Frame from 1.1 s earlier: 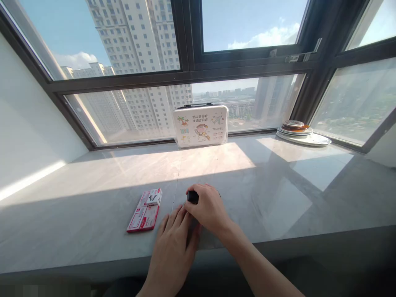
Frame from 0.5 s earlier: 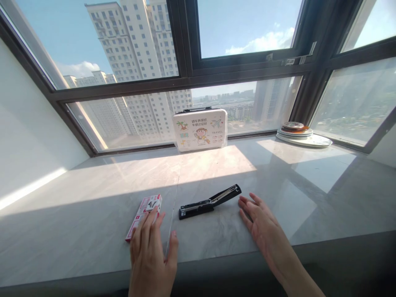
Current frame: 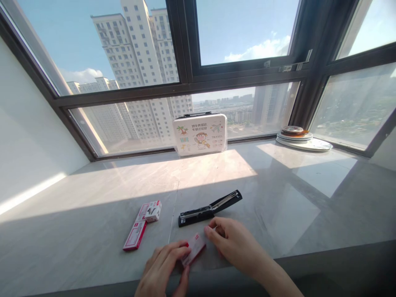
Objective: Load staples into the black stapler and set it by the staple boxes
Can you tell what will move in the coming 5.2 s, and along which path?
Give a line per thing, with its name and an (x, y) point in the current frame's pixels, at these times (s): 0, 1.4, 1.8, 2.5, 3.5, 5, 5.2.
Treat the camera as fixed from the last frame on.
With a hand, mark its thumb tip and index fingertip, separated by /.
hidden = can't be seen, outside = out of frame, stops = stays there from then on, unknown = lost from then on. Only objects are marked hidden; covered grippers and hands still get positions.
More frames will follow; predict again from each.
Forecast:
black stapler: (209, 210) (209, 210) (209, 210) (211, 217) (216, 216) (240, 218) (238, 218)
pink staple box: (194, 248) (216, 234) (215, 236) (212, 238) (212, 238) (174, 232) (171, 234)
left hand: (183, 268)/(190, 252) (195, 246)/(199, 224) (202, 234)/(202, 236) (194, 233)/(193, 227) (194, 232)/(192, 225) (173, 246)/(186, 216) (172, 247)/(178, 216)
right hand: (208, 229)/(212, 239) (227, 225)/(226, 227) (225, 242)/(224, 230) (195, 223)/(192, 221) (234, 197)/(233, 200) (237, 210)/(234, 217) (238, 208)/(233, 214)

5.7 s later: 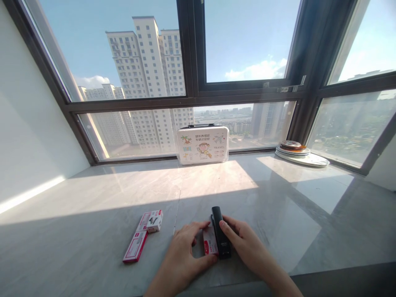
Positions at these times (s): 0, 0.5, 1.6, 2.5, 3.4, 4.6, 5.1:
pink staple box: (210, 242) (210, 245) (211, 260) stops
pink staple box: (135, 247) (135, 247) (180, 241) (212, 254) stops
pink staple box: (144, 221) (144, 221) (144, 221) (142, 221) (202, 236) (212, 237) (211, 237)
left hand: (214, 257)/(212, 223) (213, 260)/(213, 229) (184, 247)/(183, 227) (150, 216)/(155, 212) (200, 254)/(194, 240) (219, 261)/(214, 225) (218, 267)/(214, 226)

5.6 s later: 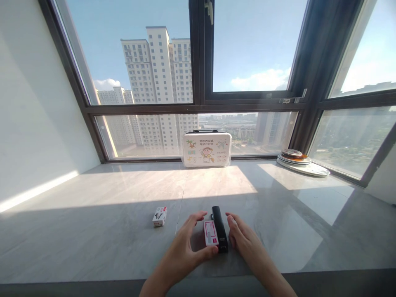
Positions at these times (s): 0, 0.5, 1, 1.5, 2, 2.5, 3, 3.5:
black stapler: (220, 229) (220, 229) (220, 226) (223, 224) (285, 212) (295, 212) (281, 210) (281, 212)
pink staple box: (211, 241) (211, 241) (211, 243) (214, 243) (277, 225) (287, 225) (272, 224) (274, 226)
pink staple box: (212, 232) (212, 232) (212, 237) (214, 239) (277, 221) (287, 221) (273, 220) (274, 222)
pink staple box: (210, 233) (211, 233) (210, 233) (213, 230) (280, 217) (289, 216) (274, 215) (275, 216)
small white staple box: (160, 216) (167, 214) (201, 214) (209, 213) (266, 203) (275, 202) (261, 202) (262, 203)
left hand: (215, 247)/(208, 216) (166, 209)/(161, 223) (203, 210)/(197, 228) (213, 211)/(208, 232) (269, 204)/(272, 222) (287, 209)/(283, 218) (263, 202)/(264, 216) (238, 209)/(239, 218)
right hand: (230, 218)/(224, 216) (216, 256)/(224, 221) (215, 254)/(215, 232) (219, 251)/(216, 232) (285, 231)/(278, 223) (297, 231)/(289, 224) (281, 231)/(275, 223) (299, 238)/(302, 234)

